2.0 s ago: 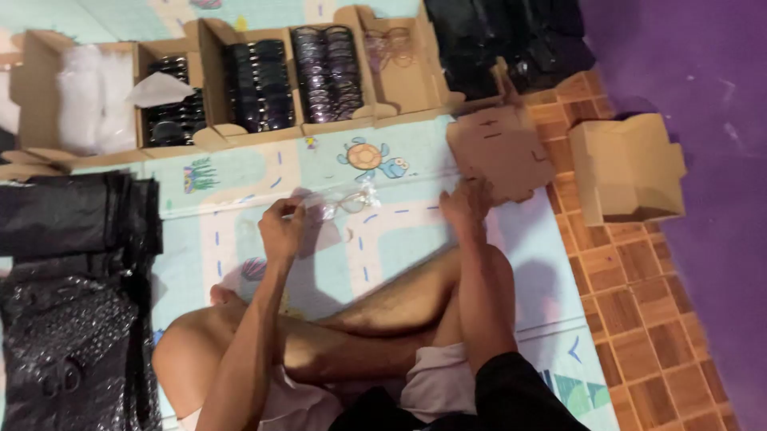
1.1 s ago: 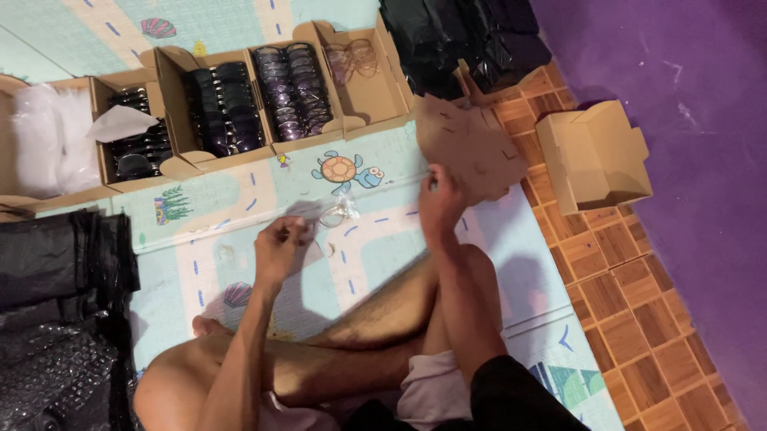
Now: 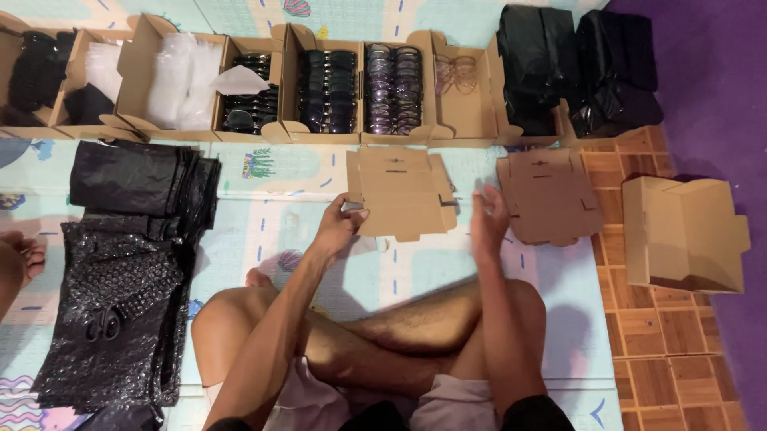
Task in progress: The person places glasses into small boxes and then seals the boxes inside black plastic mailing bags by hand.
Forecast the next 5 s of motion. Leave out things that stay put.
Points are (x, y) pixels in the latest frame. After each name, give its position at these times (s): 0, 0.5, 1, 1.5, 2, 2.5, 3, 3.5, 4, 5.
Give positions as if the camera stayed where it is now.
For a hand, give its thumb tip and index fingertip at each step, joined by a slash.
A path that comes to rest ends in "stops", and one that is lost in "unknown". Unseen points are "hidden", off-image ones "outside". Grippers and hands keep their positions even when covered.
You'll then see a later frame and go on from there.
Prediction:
small brown folding cardboard box: (400, 194) (401, 192) (398, 202) (399, 217) (399, 225) (400, 229) (402, 236) (404, 239) (400, 248) (397, 254)
left hand: (372, 211)/(367, 196) (358, 186)/(361, 178) (355, 203)/(348, 169) (360, 187)/(362, 185) (362, 196)/(349, 191) (361, 199)/(354, 187) (365, 199)/(361, 193) (364, 196)/(365, 201) (369, 222)/(360, 218) (372, 231)/(364, 223)
right hand: (476, 193)/(486, 188) (449, 201)/(456, 179) (443, 198)/(448, 171) (442, 185)/(432, 180) (436, 191)/(440, 183) (432, 192)/(432, 180) (437, 193)/(437, 190) (440, 192)/(437, 195) (418, 217)/(426, 202) (414, 221)/(423, 210)

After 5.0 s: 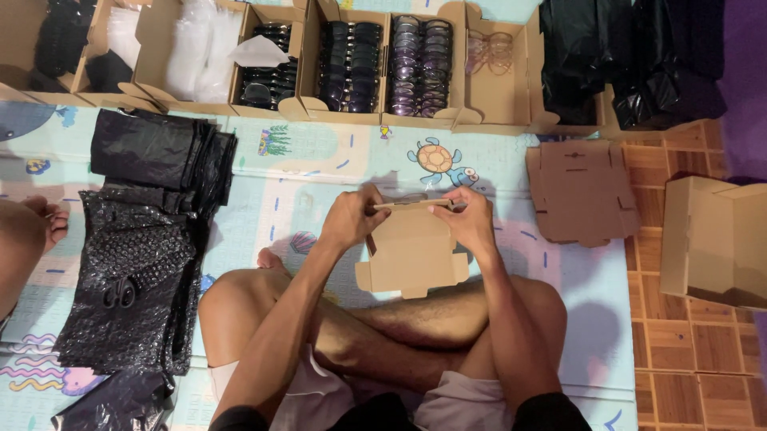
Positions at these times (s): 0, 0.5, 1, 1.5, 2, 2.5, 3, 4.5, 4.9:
small brown folding cardboard box: (411, 243) (413, 216) (387, 149) (412, 163) (404, 166) (404, 146) (409, 138) (400, 168) (401, 175)
clear-framed glasses in a plastic sleeve: hidden hidden hidden (400, 206) (400, 206) (400, 206) (400, 206) (493, 179) (439, 181)
left hand: (386, 218)/(379, 209) (385, 198)/(384, 183) (371, 173)/(360, 165) (373, 189)/(371, 182) (367, 195)/(366, 195) (376, 185)/(372, 174) (382, 181)/(348, 143) (384, 192)/(364, 175) (375, 193)/(364, 177)
right hand: (432, 209)/(442, 198) (482, 170)/(467, 176) (409, 214)/(411, 202) (436, 187)/(433, 189) (438, 195)/(433, 193) (431, 187)/(430, 185) (436, 183)/(434, 181) (533, 178)/(545, 182) (476, 179)/(485, 173)

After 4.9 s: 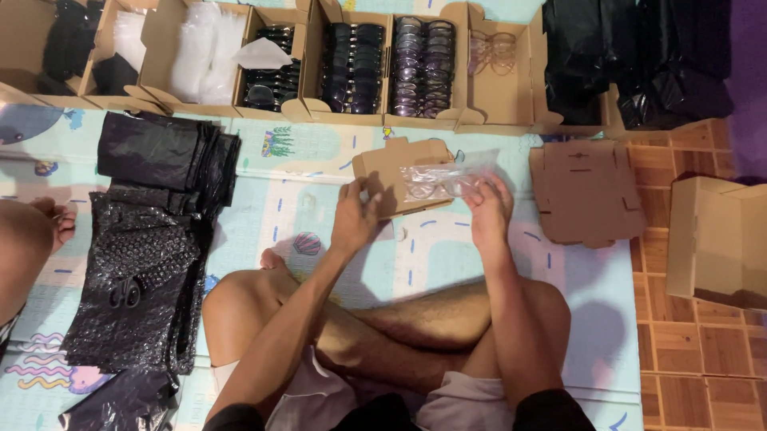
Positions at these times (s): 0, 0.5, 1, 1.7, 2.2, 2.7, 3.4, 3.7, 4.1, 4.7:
clear-framed glasses in a plastic sleeve: (441, 182) (412, 191) (413, 195) (412, 199) (412, 196) (409, 194) (411, 200) (412, 199) (412, 203) (416, 193)
left hand: (377, 194)/(366, 178) (381, 190)/(379, 184) (382, 193)/(383, 193) (378, 191)/(379, 199) (375, 185)/(380, 177) (378, 203)/(379, 180) (380, 205)/(382, 196) (385, 208)/(376, 193) (385, 215)/(376, 204) (388, 192)/(387, 182)
right hand: (479, 180)/(488, 173) (451, 182)/(448, 182) (449, 186)/(452, 180) (449, 183)/(448, 179) (454, 186)/(448, 178) (442, 194)/(444, 177) (446, 192)/(444, 189) (447, 190)/(458, 180) (444, 195)/(440, 185) (463, 182)/(458, 168)

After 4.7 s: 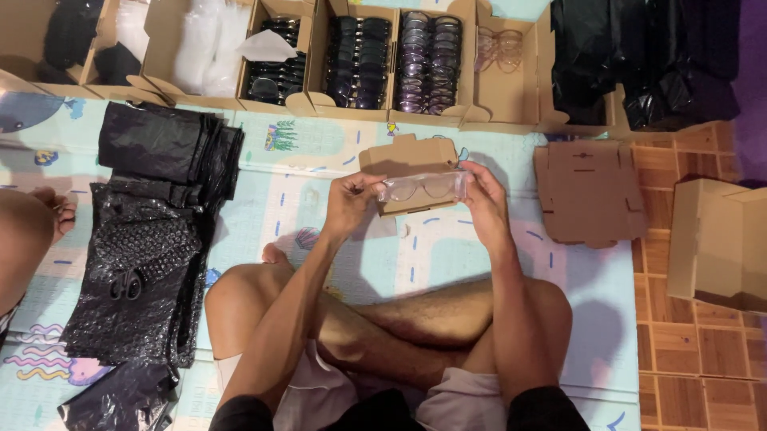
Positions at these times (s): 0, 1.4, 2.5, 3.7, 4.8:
clear-framed glasses in a plastic sleeve: (421, 188) (419, 188) (416, 199) (414, 205) (416, 209)
left hand: (392, 187)/(391, 177) (384, 184)/(385, 177) (382, 206)/(384, 191) (389, 211)/(387, 203) (397, 227)/(410, 199)
right hand: (468, 178)/(463, 164) (458, 177)/(455, 171) (439, 200)/(446, 180) (442, 210)/(438, 199) (436, 215)/(421, 201)

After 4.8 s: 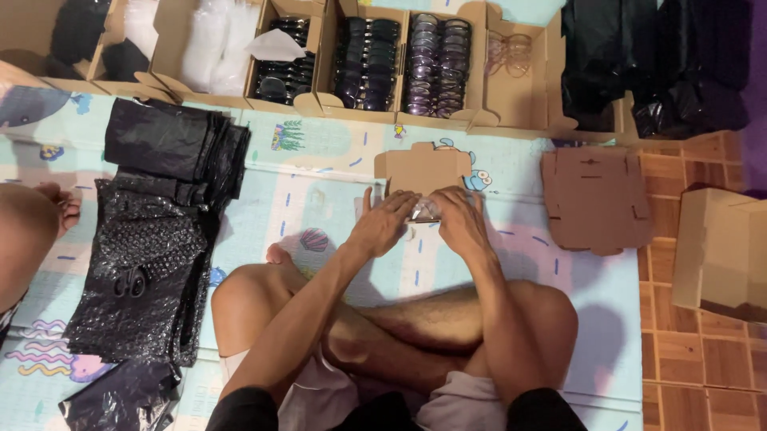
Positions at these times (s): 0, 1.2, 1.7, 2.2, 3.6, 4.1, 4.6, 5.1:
small brown folding cardboard box: (422, 182) (425, 177) (434, 160) (430, 159) (436, 165) (439, 176) (437, 178) (437, 185)
clear-framed glasses in a plastic sleeve: (423, 210) (424, 196) (431, 178) (426, 177) (433, 175) (438, 174) hidden hidden
left hand: (403, 227)/(417, 200) (398, 211)/(388, 170) (397, 196)/(389, 153) (393, 190)/(381, 152) (396, 193)/(377, 147) (397, 193)/(387, 156) (397, 193)/(392, 153) (405, 196)/(403, 159)
right hand: (443, 216)/(428, 202) (444, 221)/(464, 182) (463, 199)/(482, 163) (461, 199)/(475, 168) (465, 193)/(495, 155) (469, 189)/(481, 167) (469, 189)/(483, 167) (453, 186)/(466, 172)

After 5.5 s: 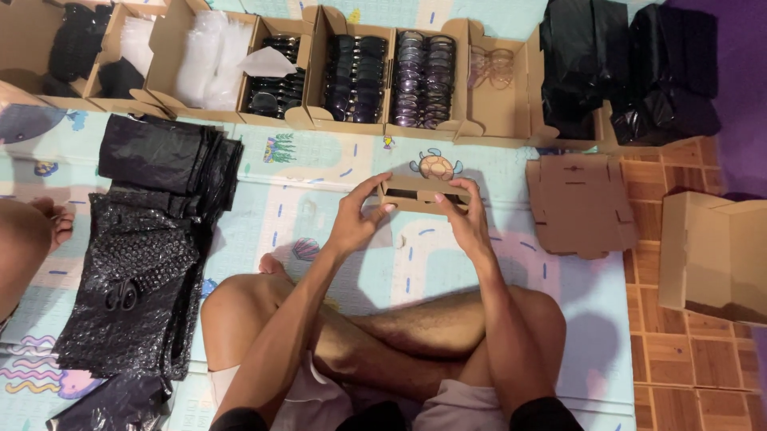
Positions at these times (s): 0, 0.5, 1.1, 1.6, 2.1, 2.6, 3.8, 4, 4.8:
small brown folding cardboard box: (425, 194) (414, 192) (414, 199) (415, 208) (413, 233) (415, 201) (412, 205) (408, 199) (403, 193)
left hand: (393, 206)/(390, 172) (379, 191)/(379, 171) (373, 182)/(382, 173) (385, 191)/(383, 184) (395, 248)/(402, 225) (371, 175)/(381, 189) (385, 208)/(371, 180) (387, 200)/(368, 170) (360, 181)/(370, 176)
right hand: (437, 195)/(451, 184) (441, 200)/(442, 181) (454, 198)/(449, 187) (449, 202)/(446, 191) (410, 250)/(407, 223) (431, 213)/(424, 199) (440, 205)/(453, 188) (426, 206)/(455, 182) (419, 213)/(436, 204)

